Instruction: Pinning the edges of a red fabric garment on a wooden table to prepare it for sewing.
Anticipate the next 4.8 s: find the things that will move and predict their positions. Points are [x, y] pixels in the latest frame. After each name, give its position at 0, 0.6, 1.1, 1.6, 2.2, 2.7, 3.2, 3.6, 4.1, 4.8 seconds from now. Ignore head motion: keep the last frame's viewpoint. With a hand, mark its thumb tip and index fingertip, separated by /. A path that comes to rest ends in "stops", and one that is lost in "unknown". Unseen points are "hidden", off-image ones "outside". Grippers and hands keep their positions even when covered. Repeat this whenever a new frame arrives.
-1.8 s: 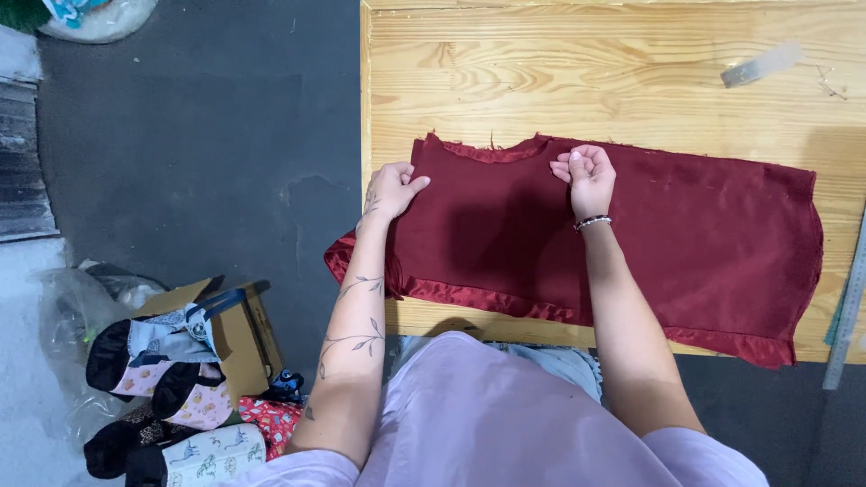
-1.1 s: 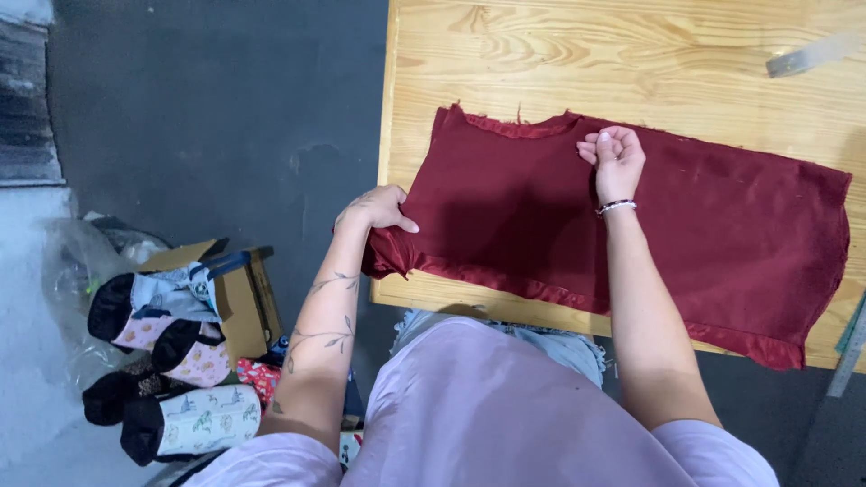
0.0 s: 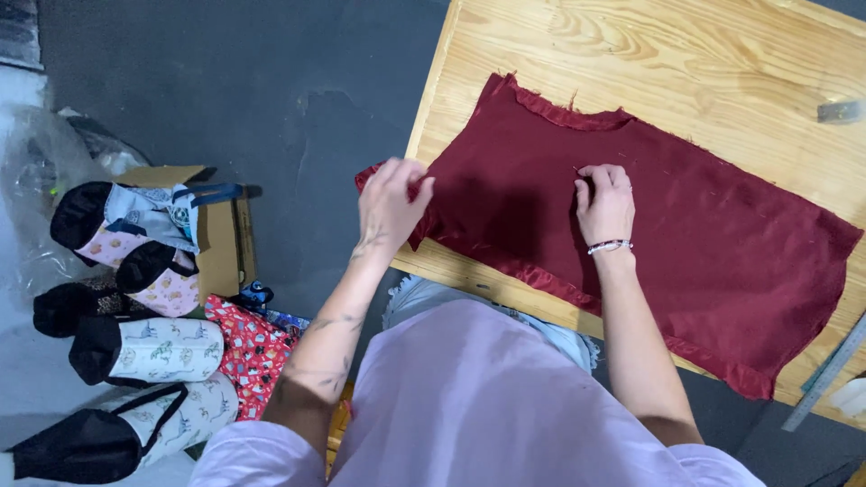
dark red satin garment: [636, 237] [618, 241] [618, 247] [604, 252] [620, 232] [624, 229] [628, 230] [629, 235] [629, 240] [640, 238]
left hand: [433, 181]/[423, 177] [425, 243]/[418, 219] [367, 203]/[342, 206] [435, 247]/[436, 232] [434, 185]/[438, 188] [436, 207]/[439, 200] [437, 206]/[445, 201] [430, 214]/[428, 216] [405, 227]/[410, 218] [498, 153]/[497, 129]
right hand: [580, 182]/[583, 175] [446, 241]/[449, 221] [465, 242]/[461, 233] [448, 258]/[477, 183] [446, 252]/[445, 246] [438, 266]/[440, 258] [431, 234]/[430, 227] [421, 222]/[422, 213] [558, 192]/[565, 181] [565, 186]/[574, 180]

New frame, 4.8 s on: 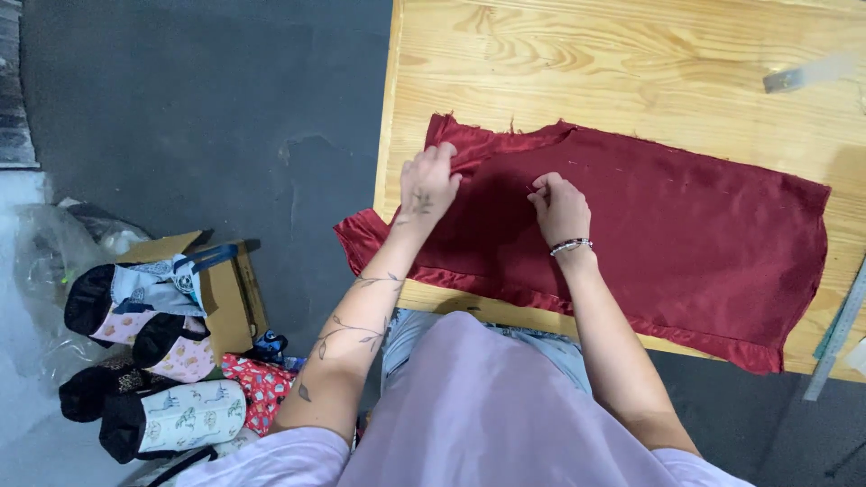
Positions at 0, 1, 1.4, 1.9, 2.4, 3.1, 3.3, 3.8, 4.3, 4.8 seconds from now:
dark red satin garment: [609, 237] [620, 227] [631, 227] [628, 224] [626, 227] [621, 233] stops
left hand: [459, 178]/[453, 156] [462, 187]/[463, 177] [442, 135]/[440, 131] [436, 125]/[432, 126] [435, 151]/[430, 146] [518, 184]/[517, 182] [555, 220]/[560, 181] [485, 187]/[461, 139] [515, 201]/[495, 153] [500, 204]/[477, 157]
right hand: [530, 197]/[538, 190] [577, 161]/[578, 157] [587, 145]/[589, 141] [581, 126]/[577, 121] [583, 124]/[581, 119] [595, 160]/[585, 158] [608, 165]/[599, 163] [607, 166]/[598, 163] [592, 166]/[587, 160] [594, 166]/[589, 158]

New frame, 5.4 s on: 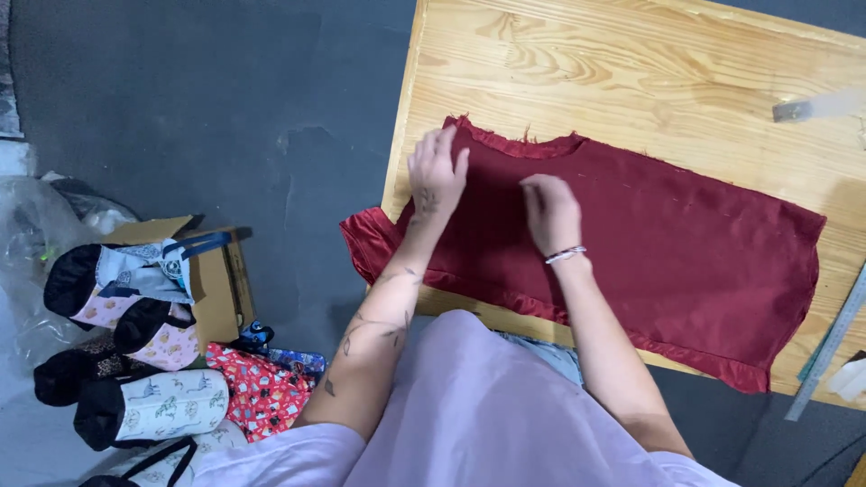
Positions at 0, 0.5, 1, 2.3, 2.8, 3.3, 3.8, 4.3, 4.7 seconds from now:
left hand: [468, 151]/[458, 129] [468, 142]/[466, 139] [461, 166]/[454, 160] [475, 189]/[480, 177] [453, 163]/[443, 156] [453, 188]/[439, 189] [453, 189]/[449, 186] [457, 197]/[450, 195] [433, 210]/[412, 193]
right hand: [530, 186]/[523, 184] [515, 192]/[507, 188] [522, 189]/[515, 184] [533, 195]/[527, 190] [550, 202]/[545, 196] [576, 204]/[570, 198] [580, 207]/[575, 202] [622, 218]/[619, 212] [712, 286]/[711, 284]

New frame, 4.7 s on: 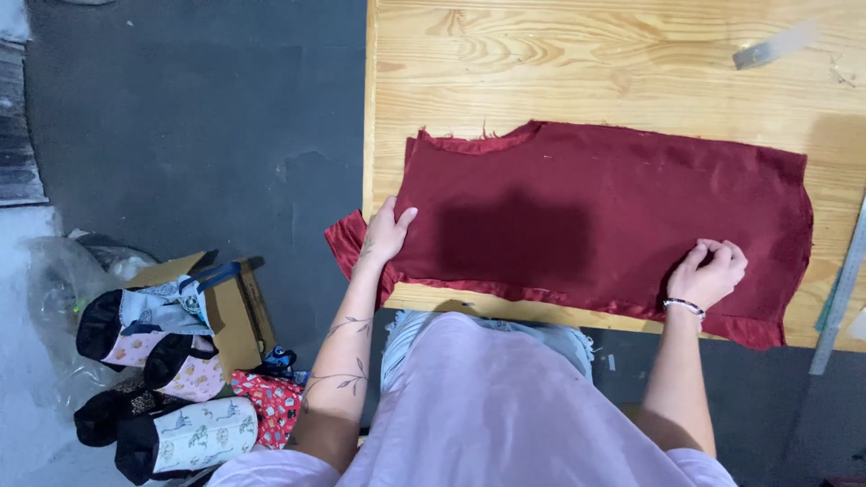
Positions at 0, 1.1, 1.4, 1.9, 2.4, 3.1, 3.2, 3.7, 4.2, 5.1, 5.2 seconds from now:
dark red satin garment: [589, 223] [562, 229] [564, 231] [616, 239] [686, 188] [556, 154] [554, 152] [550, 174] [549, 199] [524, 218] [524, 218]
left hand: [414, 209]/[395, 197] [536, 202]/[529, 167] [535, 166]/[534, 129] [528, 165]/[527, 132] [517, 41]/[553, 43] [499, 274]/[471, 267] [499, 287]/[481, 285] [482, 283]/[476, 286] [492, 350]/[482, 343] [452, 354]/[437, 341] [466, 348]/[454, 342]
right hand: [704, 246]/[703, 245] [749, 172]/[790, 152] [739, 179]/[758, 160] outside outside [565, 283]/[558, 267] [609, 251]/[612, 229] [607, 296]/[608, 288] [603, 343]/[609, 341] [617, 314]/[628, 311] [630, 274]/[638, 268]

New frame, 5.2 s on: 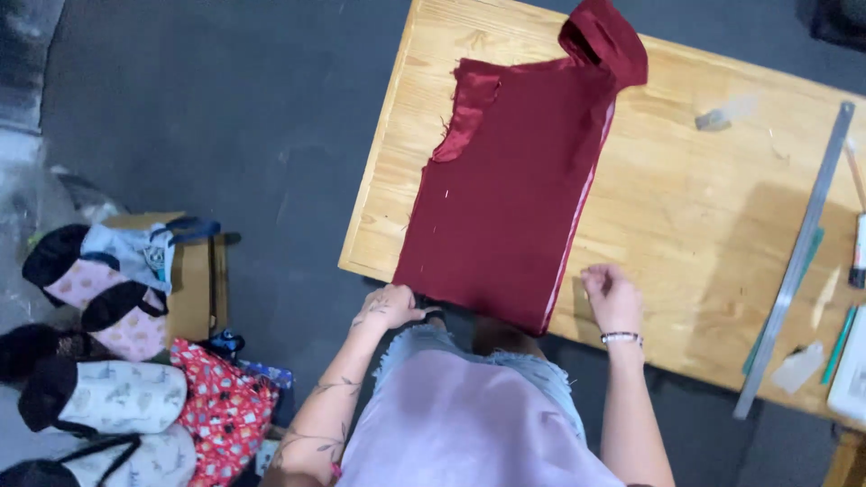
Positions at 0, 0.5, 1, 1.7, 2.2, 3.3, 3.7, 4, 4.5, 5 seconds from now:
dark red satin garment: [501, 210] [506, 196] [497, 192] [495, 188] [493, 185] [500, 178] [507, 175] [507, 175] [508, 177] [502, 172]
left hand: [425, 316]/[414, 312] [436, 189]/[423, 177] [425, 166]/[423, 166] [428, 167]/[422, 171] [423, 171]/[418, 164] [419, 162]/[422, 157] [490, 179]/[473, 152] [494, 179]/[472, 152] [474, 157]/[463, 143] [461, 91]/[455, 82]
right hand: [584, 275]/[591, 273] [525, 78]/[522, 66] [501, 72]/[503, 68] [482, 68]/[487, 65] [474, 68]/[479, 64] [482, 61]/[487, 59] [474, 145]/[471, 134] [475, 118]/[464, 87] [477, 80]/[468, 66] [471, 67]/[474, 62]

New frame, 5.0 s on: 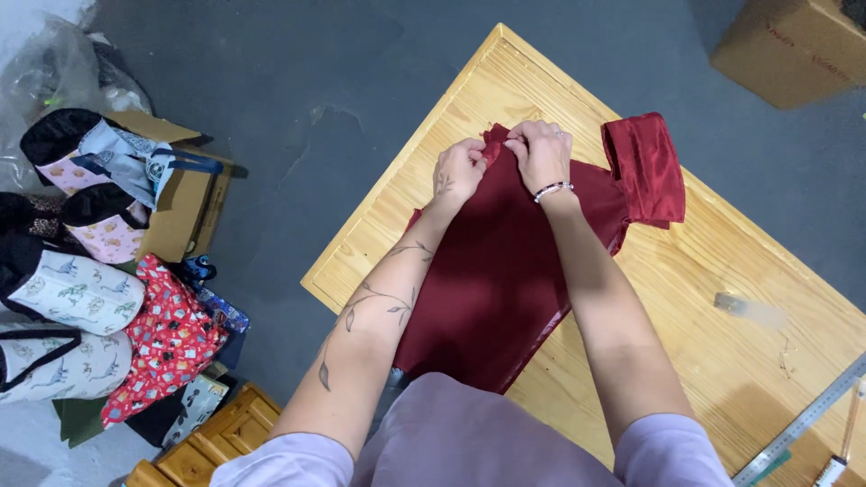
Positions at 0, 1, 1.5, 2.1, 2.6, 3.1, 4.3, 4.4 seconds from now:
dark red satin garment: [490, 268] [495, 272] [492, 266] [490, 265] [489, 261] [488, 260] [320, 391] [300, 416]
left hand: [487, 161]/[485, 147] [500, 173]/[502, 164] [500, 147]/[489, 133] [500, 144]/[489, 130] [507, 136]/[494, 125] [487, 168]/[473, 131] [293, 302]/[293, 301] [255, 314]/[250, 315]
right hand: [506, 143]/[511, 139] [533, 174]/[525, 173] [506, 142]/[517, 129] [510, 158]/[514, 150] [502, 139]/[510, 131] [513, 142]/[513, 140] [638, 355]/[629, 352] [656, 422]/[658, 416]

